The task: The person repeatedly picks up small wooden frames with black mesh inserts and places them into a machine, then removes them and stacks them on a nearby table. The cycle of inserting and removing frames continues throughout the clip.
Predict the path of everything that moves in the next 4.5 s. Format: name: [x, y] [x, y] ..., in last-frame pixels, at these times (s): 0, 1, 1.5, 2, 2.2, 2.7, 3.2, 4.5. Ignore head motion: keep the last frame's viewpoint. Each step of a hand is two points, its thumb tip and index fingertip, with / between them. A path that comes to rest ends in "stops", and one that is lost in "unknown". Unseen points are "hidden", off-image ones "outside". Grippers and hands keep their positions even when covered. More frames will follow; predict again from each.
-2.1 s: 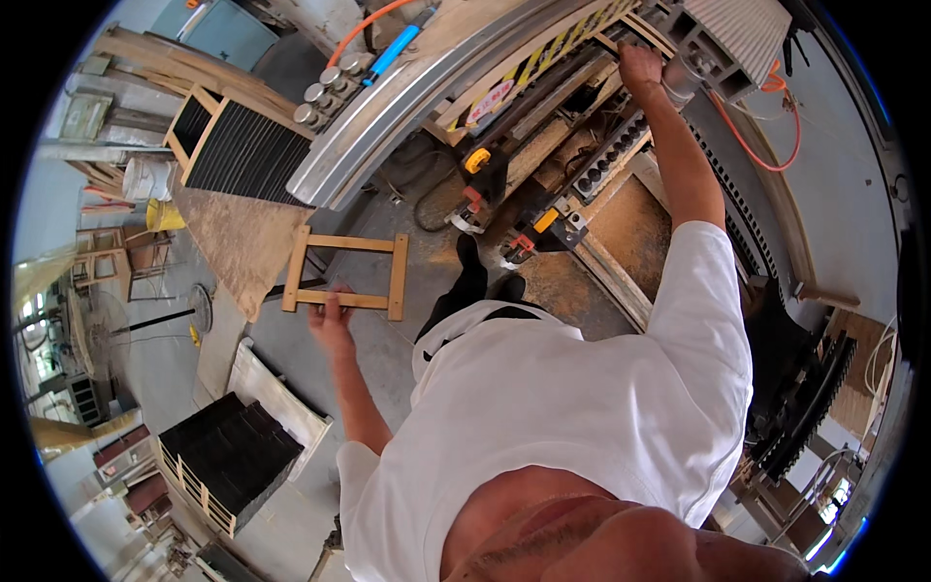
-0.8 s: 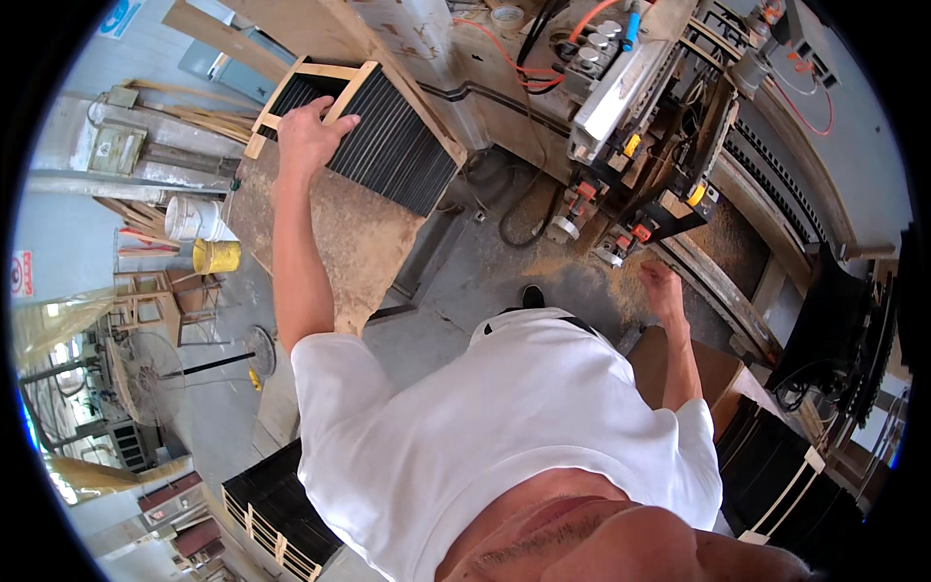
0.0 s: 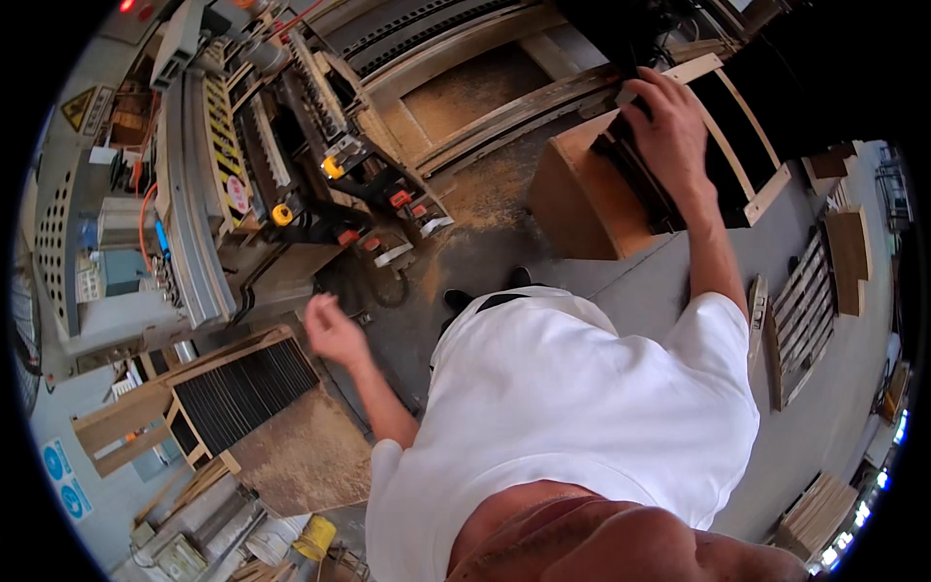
small wooden frame with black edges: [244, 76] [249, 87] [268, 108] [315, 225] [337, 253] [366, 298] [375, 312] [187, 424]
small wooden frame with black edges: [727, 138] [591, 21] [348, 48] [274, 98] [261, 98] [248, 78] [252, 73] [236, 81]
left hand: [324, 303]/[322, 297] [252, 95]/[265, 103] [274, 128]/[280, 121] [334, 268]/[330, 259] [355, 288]/[352, 283] [381, 320]/[379, 320] [385, 323]/[386, 327] [190, 448]/[201, 457]
right hand: [635, 104]/[636, 83] [615, 79]/[608, 57] [367, 65]/[361, 59] [281, 115]/[272, 115] [274, 105]/[262, 109] [262, 92]/[252, 97] [260, 86]/[253, 90] [414, 219]/[411, 214]

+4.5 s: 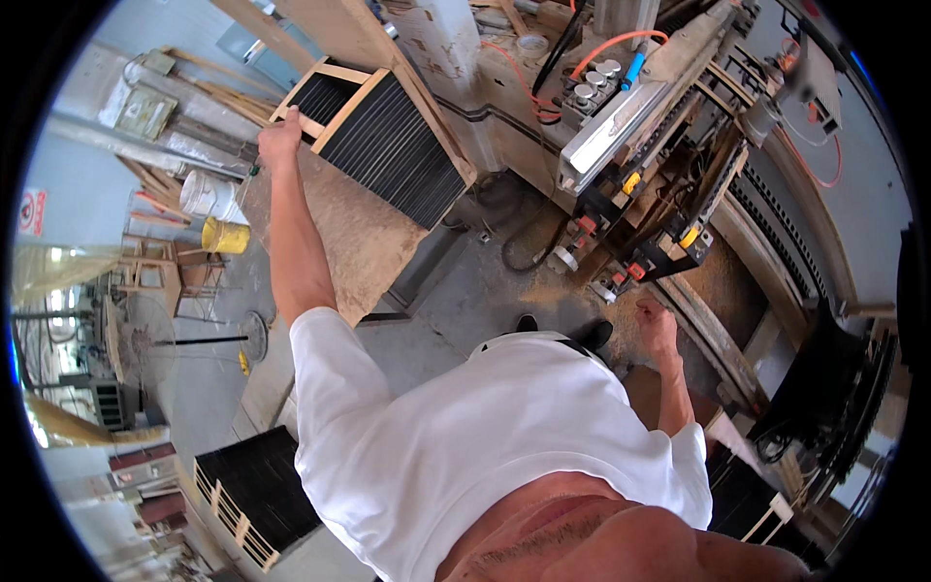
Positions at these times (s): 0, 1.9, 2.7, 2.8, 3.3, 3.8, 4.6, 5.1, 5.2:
small wooden frame with black edges: [733, 87] [733, 87] [733, 87] [730, 98] [721, 153] [637, 257] [531, 315] [504, 305] [488, 305]
small wooden frame with black edges: [767, 522] [785, 509] [779, 231] [779, 240] [759, 197] [701, 112] [709, 79] [710, 82] [715, 84]
left hand: [295, 112]/[288, 128] [703, 106]/[690, 114] [704, 110]/[693, 119] [714, 113]/[701, 120] [680, 174]/[684, 172] [586, 290]/[588, 282] [514, 330]/[515, 330] [482, 334]/[480, 327] [461, 340]/[461, 331]
right hand: [640, 311]/[642, 304] [760, 523]/[772, 520] [778, 266]/[783, 254] [775, 281]/[781, 268] [755, 223]/[757, 212] [697, 128]/[689, 115] [702, 94]/[696, 79] [701, 92]/[698, 82] [702, 93]/[704, 88]

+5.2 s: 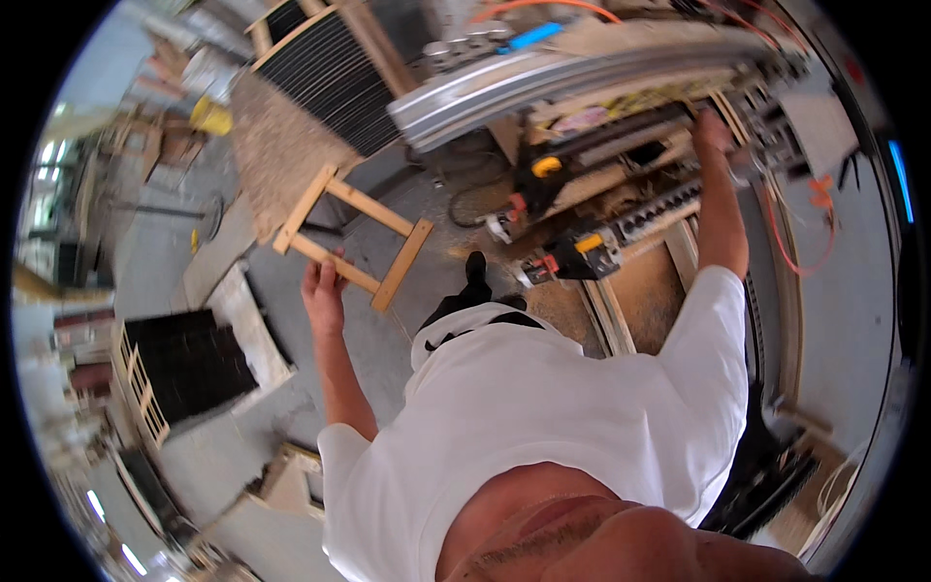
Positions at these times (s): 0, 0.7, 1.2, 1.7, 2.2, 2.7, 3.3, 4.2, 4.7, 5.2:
small wooden frame with black edges: [354, 236] [277, 25] [282, 25] [299, 7] [283, 18] stops
small wooden frame with black edges: [719, 119] [715, 120] [715, 120] [715, 120] [715, 120] [715, 120] [702, 146] [470, 228] [434, 246] [407, 230]
small wooden frame with black edges: [559, 577] [559, 577] [559, 577] [559, 577] [554, 576] [593, 574] [708, 370] [695, 127] [714, 118] [719, 118]
left hand: [326, 260]/[334, 253] [243, 41]/[250, 42] [309, 38]/[302, 20] [298, 16]/[287, 4] [529, 268]/[538, 259] [669, 134]/[663, 134] [689, 131]/[690, 138] [443, 244]/[451, 237] [425, 253]/[427, 251] [394, 247]/[394, 244]
right hand: [699, 120]/[704, 118] [613, 221]/[622, 211] [564, 294]/[576, 286] [573, 403]/[590, 400] [538, 562]/[551, 569] [555, 570]/[570, 573] [667, 391]/[682, 381] [681, 143]/[681, 129] [701, 129]/[697, 117] [702, 128]/[699, 119]

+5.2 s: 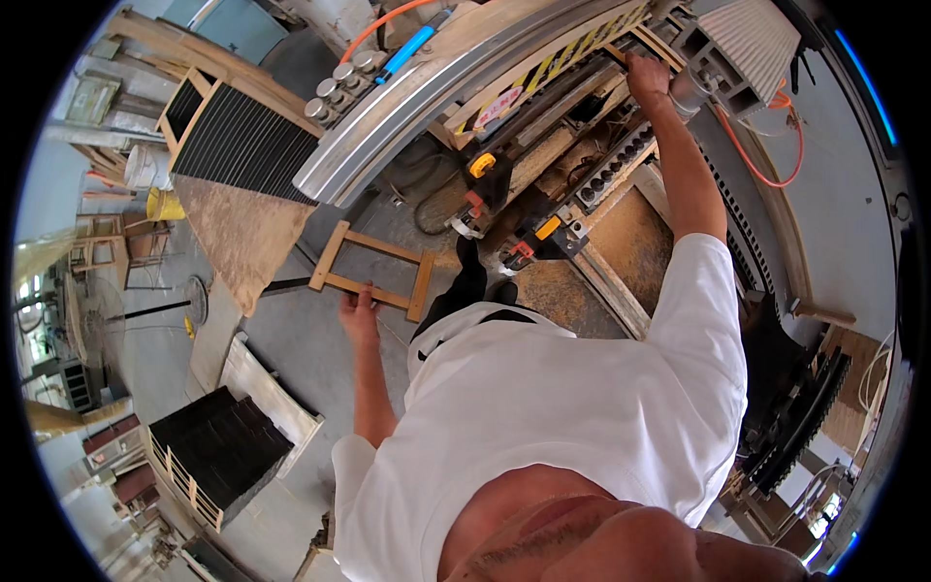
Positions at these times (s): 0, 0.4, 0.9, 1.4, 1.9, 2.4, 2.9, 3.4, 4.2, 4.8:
small wooden frame with black edges: [371, 269] [246, 269] [179, 119] [192, 102] [182, 102] [175, 112] stops
small wooden frame with black edges: [644, 49] [639, 54] [641, 57] [641, 57] [641, 57] [641, 57] [641, 57] [639, 63] [466, 242] [395, 286]
small wooden frame with black edges: [615, 546] [615, 546] [615, 546] [615, 546] [615, 546] [617, 543] [653, 540] [691, 410] [611, 98] [640, 45]
left hand: [365, 289]/[364, 286] [232, 309]/[233, 297] [148, 153]/[154, 151] [199, 120]/[189, 108] [178, 135]/[167, 129] [477, 268]/[489, 266] [578, 96]/[582, 104] [621, 51]/[615, 63] [428, 263]/[438, 249] [384, 298]/[387, 292]
right hand: [631, 65]/[625, 58] [627, 60]/[628, 50] [503, 226]/[505, 216] [490, 294]/[496, 284] [561, 382]/[572, 375] [594, 538]/[606, 543] [617, 544]/[631, 545] [649, 438]/[667, 431] [588, 113]/[580, 96] [626, 69]/[618, 54]

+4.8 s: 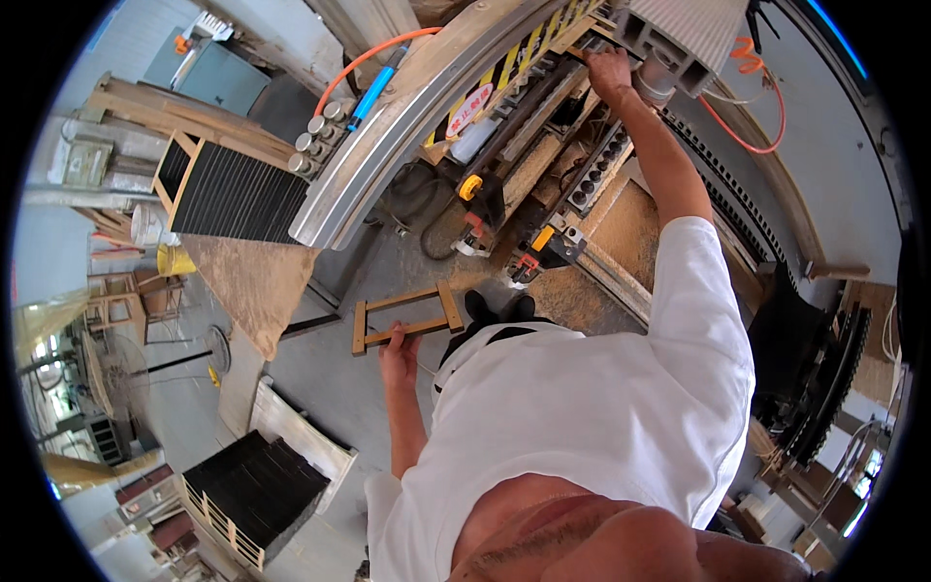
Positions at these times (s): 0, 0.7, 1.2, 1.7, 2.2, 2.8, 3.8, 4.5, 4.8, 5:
small wooden frame with black edges: [406, 316] [405, 321] [300, 325] [162, 201] [175, 172] [167, 174] stops
small wooden frame with black edges: [605, 39] [602, 49] [612, 50] [603, 51] [603, 51] [603, 51] [603, 51] [593, 105] [512, 206] [472, 247]
small wooden frame with black edges: [652, 538] [652, 538] [652, 538] [652, 538] [652, 538] [652, 538] [679, 531] [687, 242] [588, 119] [584, 95]
left hand: [398, 328]/[400, 322] [406, 323]/[405, 323] [295, 350]/[293, 340] [140, 234]/[143, 227] [159, 185]/[148, 183] [190, 185]/[183, 172] [560, 106]/[557, 106] [574, 106]/[580, 105] [482, 227]/[491, 215] [444, 273]/[450, 259]
right hand: [596, 66]/[586, 53] [594, 62]/[593, 52] [599, 54]/[603, 52] [532, 184]/[533, 169] [514, 291]/[519, 282] [578, 374]/[585, 365] [648, 535]/[658, 535] [663, 281]/[671, 267] [580, 148]/[576, 133] [576, 121]/[565, 105]

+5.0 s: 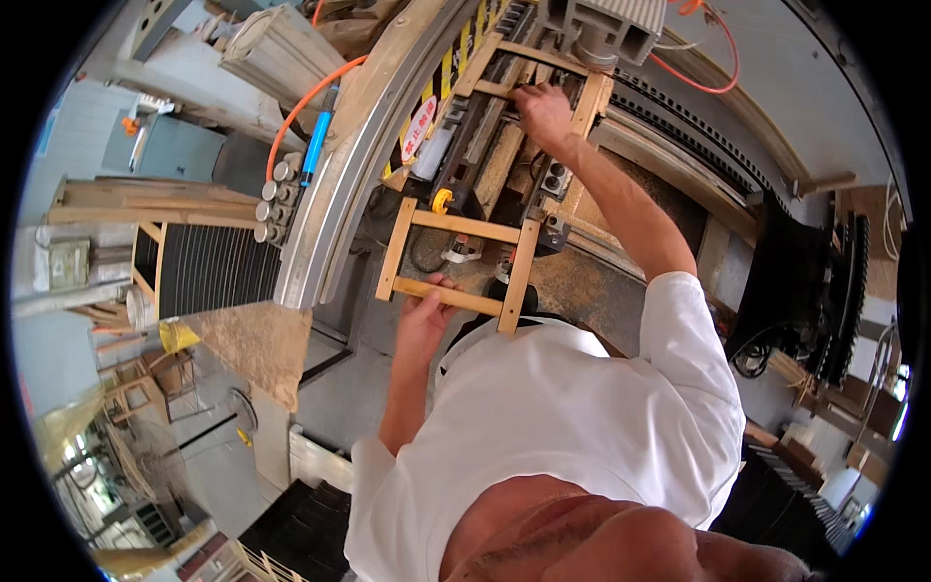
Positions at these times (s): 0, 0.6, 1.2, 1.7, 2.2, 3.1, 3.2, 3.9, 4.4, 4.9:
small wooden frame with black edges: [458, 262] [414, 328] [406, 349] [270, 400] [151, 260] hidden hidden [143, 261] stops
small wooden frame with black edges: [532, 79] [535, 17] [551, 18] [540, 24] [541, 26] [541, 26] [541, 26] [541, 26] [540, 32] [531, 109]
small wooden frame with black edges: [703, 490] [703, 490] [703, 490] [703, 490] [703, 490] [703, 490] [703, 490] [699, 494] [722, 436] [646, 184]
left hand: [438, 292]/[441, 276] [408, 347]/[408, 339] [411, 351]/[409, 354] [280, 422]/[276, 412] [135, 291]/[141, 287] [165, 260]/[144, 250] [171, 273]/[152, 264] [483, 167]/[490, 164] [530, 37]/[525, 54] [522, 122]/[531, 118]
right hand: [531, 107]/[516, 94] [543, 45]/[529, 35] [534, 35]/[538, 31] [509, 31]/[506, 22] [464, 229]/[459, 215] [591, 323]/[596, 312] [609, 333]/[614, 322] [675, 496]/[687, 491] [687, 460]/[700, 451] [635, 232]/[635, 213]

